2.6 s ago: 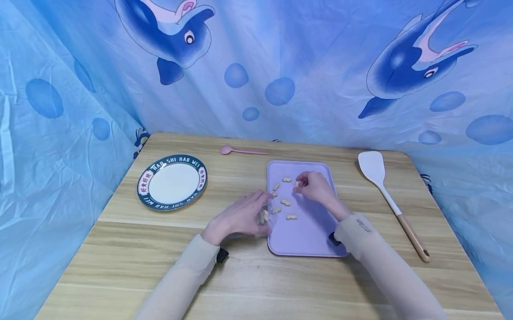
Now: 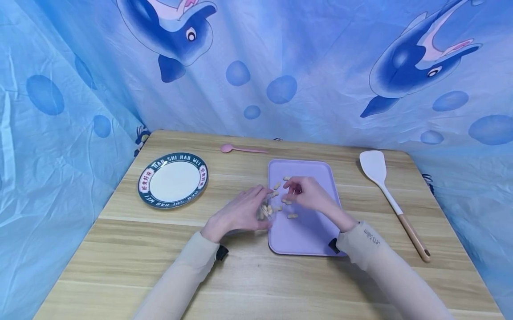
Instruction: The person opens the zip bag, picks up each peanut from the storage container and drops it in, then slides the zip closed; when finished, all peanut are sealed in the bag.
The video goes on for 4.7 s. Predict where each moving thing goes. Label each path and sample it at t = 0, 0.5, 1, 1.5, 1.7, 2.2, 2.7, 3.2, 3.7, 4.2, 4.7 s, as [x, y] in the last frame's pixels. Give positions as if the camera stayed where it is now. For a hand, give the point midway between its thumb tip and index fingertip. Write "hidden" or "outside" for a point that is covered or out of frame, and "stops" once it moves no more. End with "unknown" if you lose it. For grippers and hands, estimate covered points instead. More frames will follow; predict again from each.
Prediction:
peanut in shell: [287, 178] [287, 178] [287, 178] [287, 178] [287, 178] [288, 179] [289, 180] [281, 186] [275, 193] [271, 200] hidden
right hand: [281, 195] [287, 177] [285, 177] [283, 180] [283, 180] [284, 181] [285, 183] [278, 190] [272, 198] [268, 202] [269, 203]

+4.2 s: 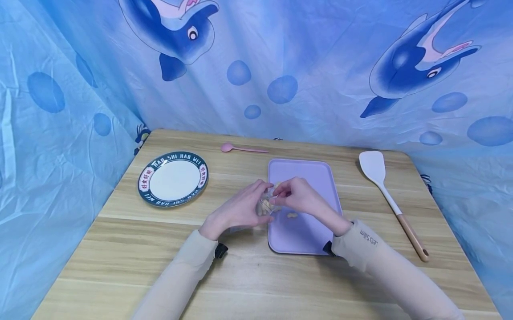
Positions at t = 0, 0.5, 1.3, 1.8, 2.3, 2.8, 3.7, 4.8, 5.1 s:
peanut in shell: [292, 215] [292, 215] [292, 215] [292, 215] [292, 215] [291, 214] [289, 205] [273, 192] [269, 195]
right hand: [268, 201] [269, 202] [279, 194] [287, 203] [286, 218] [286, 220] [285, 209] [268, 197] [265, 198]

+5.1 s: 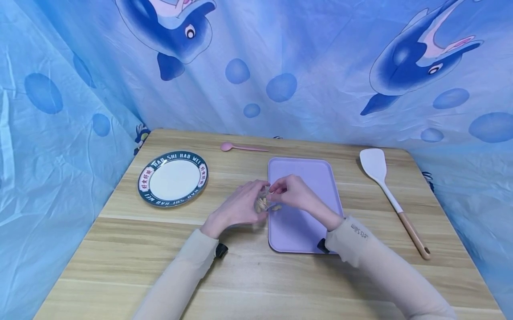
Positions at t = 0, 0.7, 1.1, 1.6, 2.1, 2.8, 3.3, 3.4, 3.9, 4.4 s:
peanut in shell: [285, 199] [285, 199] [285, 199] [285, 199] [286, 199] [288, 201] [288, 197] [288, 196] [280, 190] [273, 194]
right hand: [265, 197] [275, 194] [280, 199] [281, 201] [282, 202] [283, 204] [284, 201] [284, 199] [276, 194] [268, 199]

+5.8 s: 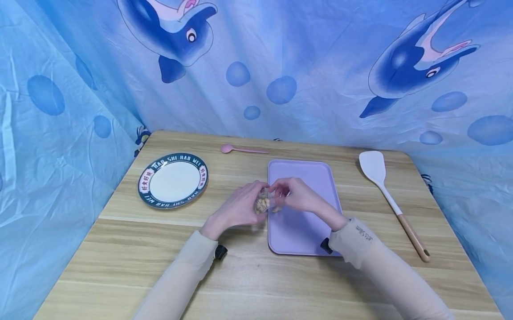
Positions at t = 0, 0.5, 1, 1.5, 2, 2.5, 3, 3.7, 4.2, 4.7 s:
peanut in shell: [277, 187] [277, 187] [277, 187] [277, 187] [276, 187] [278, 186] [280, 183] [284, 180] [271, 193] hidden
right hand: [267, 199] [277, 187] [280, 181] [274, 185] [272, 186] [273, 187] [275, 186] [280, 183] [268, 197] [267, 200]

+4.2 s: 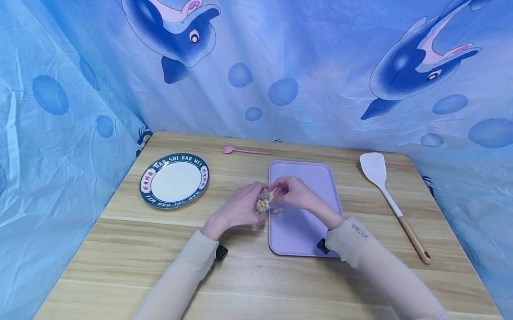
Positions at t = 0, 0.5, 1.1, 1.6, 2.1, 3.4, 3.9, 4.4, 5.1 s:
peanut in shell: [277, 211] [277, 211] [277, 211] [277, 211] [277, 211] [278, 204] [278, 194] [273, 201] hidden
right hand: [269, 198] [268, 201] [268, 201] [277, 199] [276, 211] [277, 207] [278, 198] [270, 203] [264, 207]

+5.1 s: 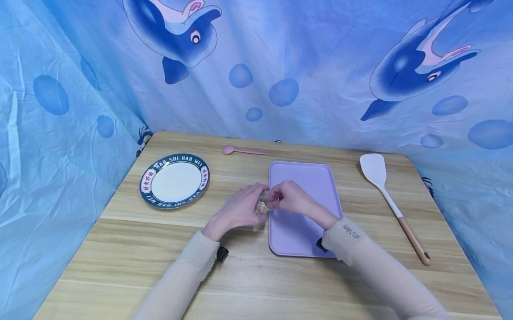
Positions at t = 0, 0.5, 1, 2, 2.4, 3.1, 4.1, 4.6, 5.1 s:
peanut in shell: [274, 196] [274, 196] [274, 196] [274, 196] [275, 196] [277, 194] [272, 203] [266, 206] hidden
right hand: [264, 207] [263, 207] [264, 205] [274, 194] [271, 198] [275, 197] [272, 204] [266, 209] [262, 210]

